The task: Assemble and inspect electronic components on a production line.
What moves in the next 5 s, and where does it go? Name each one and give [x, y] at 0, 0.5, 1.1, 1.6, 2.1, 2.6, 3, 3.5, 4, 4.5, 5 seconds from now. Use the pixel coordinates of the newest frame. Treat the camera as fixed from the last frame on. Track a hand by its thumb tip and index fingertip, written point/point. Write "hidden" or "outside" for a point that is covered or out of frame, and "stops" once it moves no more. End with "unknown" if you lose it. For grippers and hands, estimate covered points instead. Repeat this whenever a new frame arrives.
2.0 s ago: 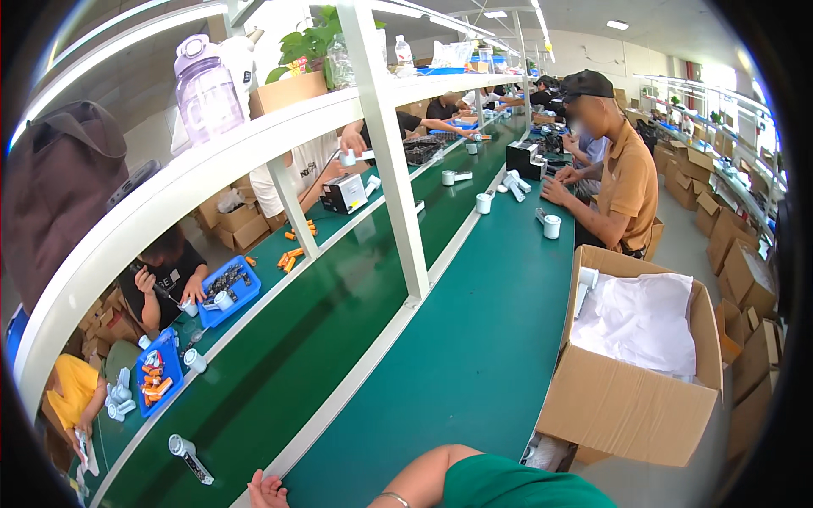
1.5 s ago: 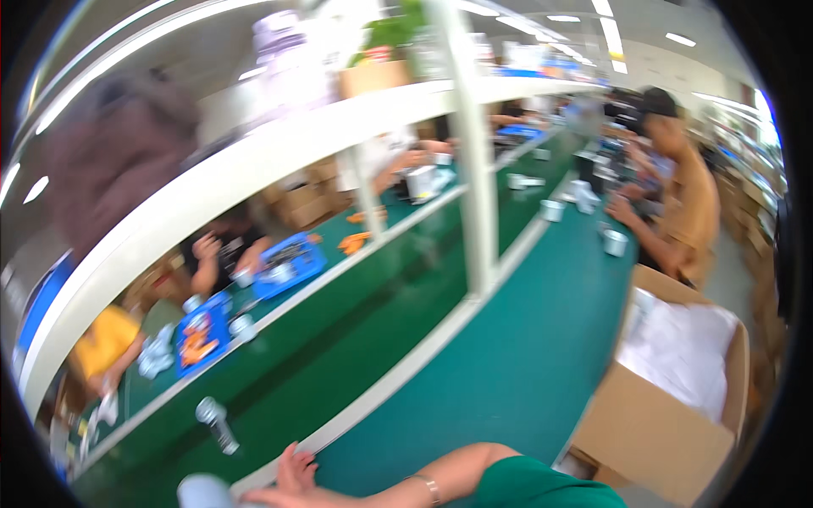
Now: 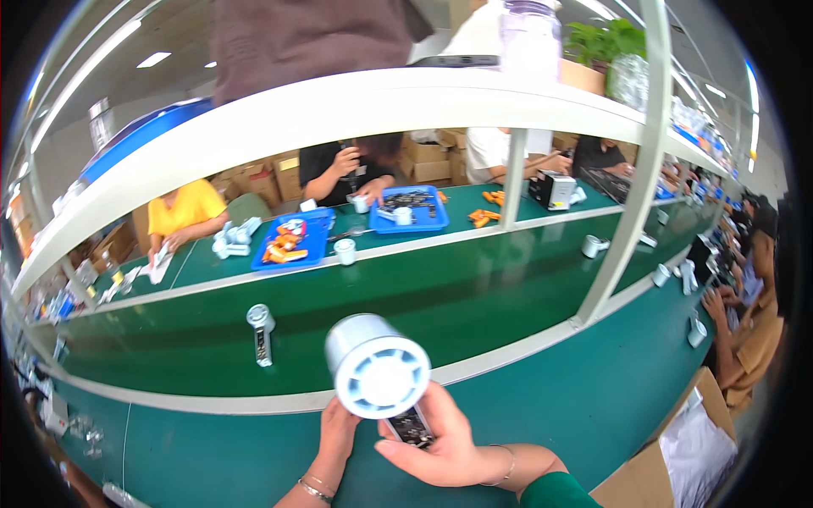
light blue handheld fan with exposed circuit board: [382, 376] [377, 296] [418, 286] [402, 300] stops
left hand: [348, 395]/[359, 388] [335, 391]/[353, 383] [328, 389]/[340, 382] [347, 391]/[357, 388] [360, 398]/[367, 392] [366, 398]/[371, 389] [367, 397]/[372, 389] [367, 398]/[371, 389] [362, 398]/[367, 394] [358, 391]/[361, 386] [373, 394]/[377, 388]
right hand: [382, 448]/[393, 374] [375, 334]/[388, 310] [405, 315]/[423, 302] [355, 417]/[347, 393] [367, 417]/[356, 388] [375, 418]/[362, 388] [376, 418]/[363, 387] [375, 418]/[362, 387] [367, 415]/[355, 393] [363, 410]/[354, 384] [379, 412]/[368, 386]

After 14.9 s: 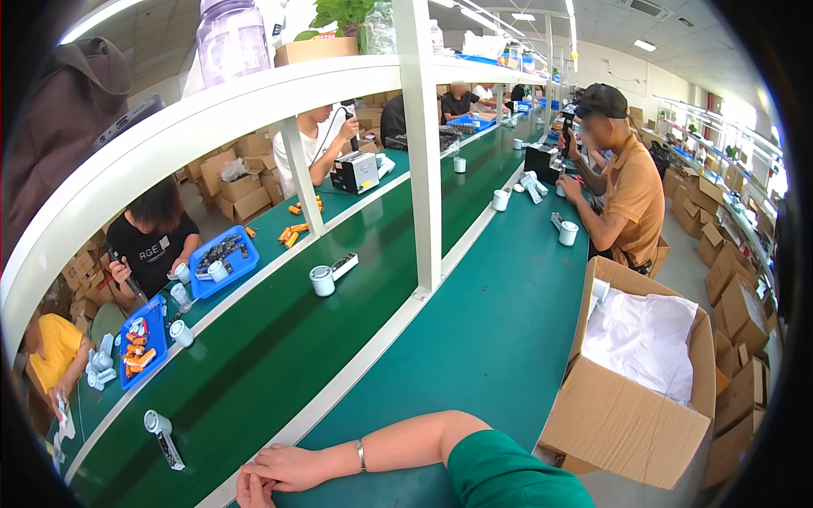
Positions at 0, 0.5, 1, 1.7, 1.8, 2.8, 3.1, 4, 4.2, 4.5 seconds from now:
light blue handheld fan with exposed circuit board: [328, 277] [328, 277] [328, 277] [328, 277] [328, 277] [302, 346] [264, 464] [250, 475] stops
left hand: [253, 475]/[256, 468] [252, 475]/[256, 466] [252, 475]/[262, 473] [264, 473]/[261, 461] [267, 472]/[265, 460] [280, 459]/[263, 445] [263, 470]/[228, 458] [228, 477]/[220, 462] stops
right hand: [275, 484]/[245, 466] [275, 484]/[245, 467] [276, 484]/[244, 467] [271, 426]/[248, 413] [272, 364]/[257, 356] [311, 359]/[309, 347] [277, 484]/[267, 465] [268, 486]/[258, 474] stops

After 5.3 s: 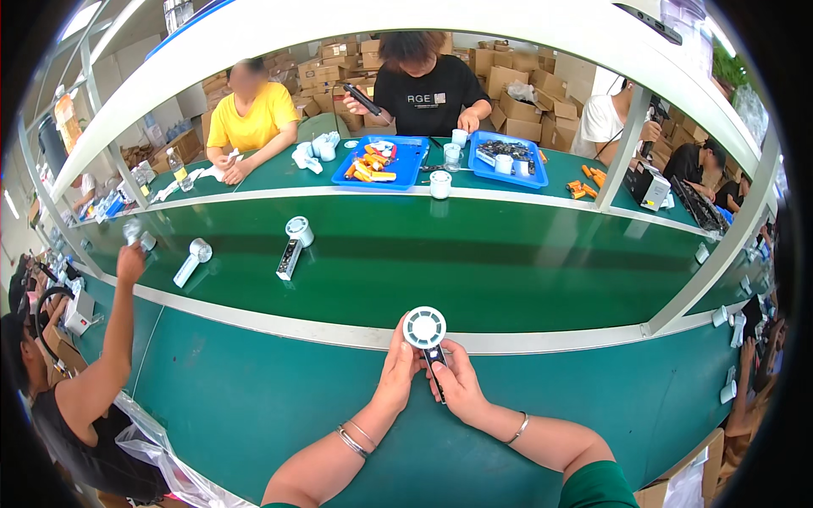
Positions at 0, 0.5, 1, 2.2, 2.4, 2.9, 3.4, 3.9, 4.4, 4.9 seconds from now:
light blue handheld fan with exposed circuit board: [428, 339] [434, 335] [428, 336] [429, 331] [430, 331] [429, 331] [430, 331] [429, 331] [433, 331] [442, 324]
left hand: [402, 341]/[413, 317] [420, 346]/[433, 329] [418, 343]/[429, 330] [419, 342]/[427, 329] [421, 341]/[429, 330] [419, 340]/[428, 332] [420, 340]/[428, 331] [421, 340]/[428, 330] [415, 337]/[430, 330] [413, 336]/[431, 329]
right hand: [434, 365]/[436, 344] [438, 360]/[439, 339] [433, 361]/[432, 342] [433, 358]/[430, 340] [432, 358]/[430, 339] [433, 358]/[431, 340] [432, 357]/[431, 339] [433, 356]/[431, 340] [436, 357]/[437, 338] [445, 354]/[447, 331]

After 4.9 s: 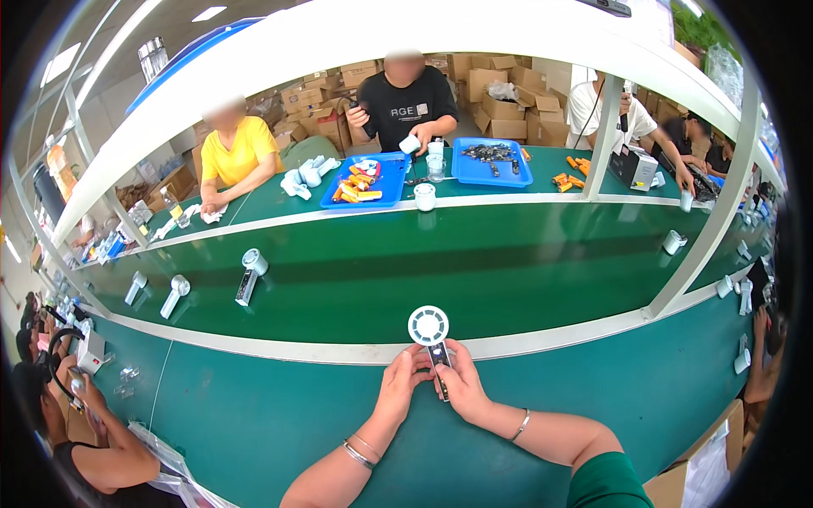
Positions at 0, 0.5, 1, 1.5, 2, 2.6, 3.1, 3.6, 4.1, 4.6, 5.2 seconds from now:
light blue handheld fan with exposed circuit board: [432, 337] [431, 337] [431, 338] [433, 337] [432, 338] [434, 336] [433, 335] [432, 336] [431, 337] [434, 336] [481, 429]
right hand: [440, 366]/[441, 342] [441, 365]/[441, 342] [442, 363]/[441, 344] [442, 362]/[442, 343] [442, 363]/[443, 343] [442, 362]/[443, 343] [442, 361]/[442, 343] [441, 364]/[442, 342] [440, 364]/[442, 342] [431, 370]/[442, 341] [503, 442]/[495, 420]

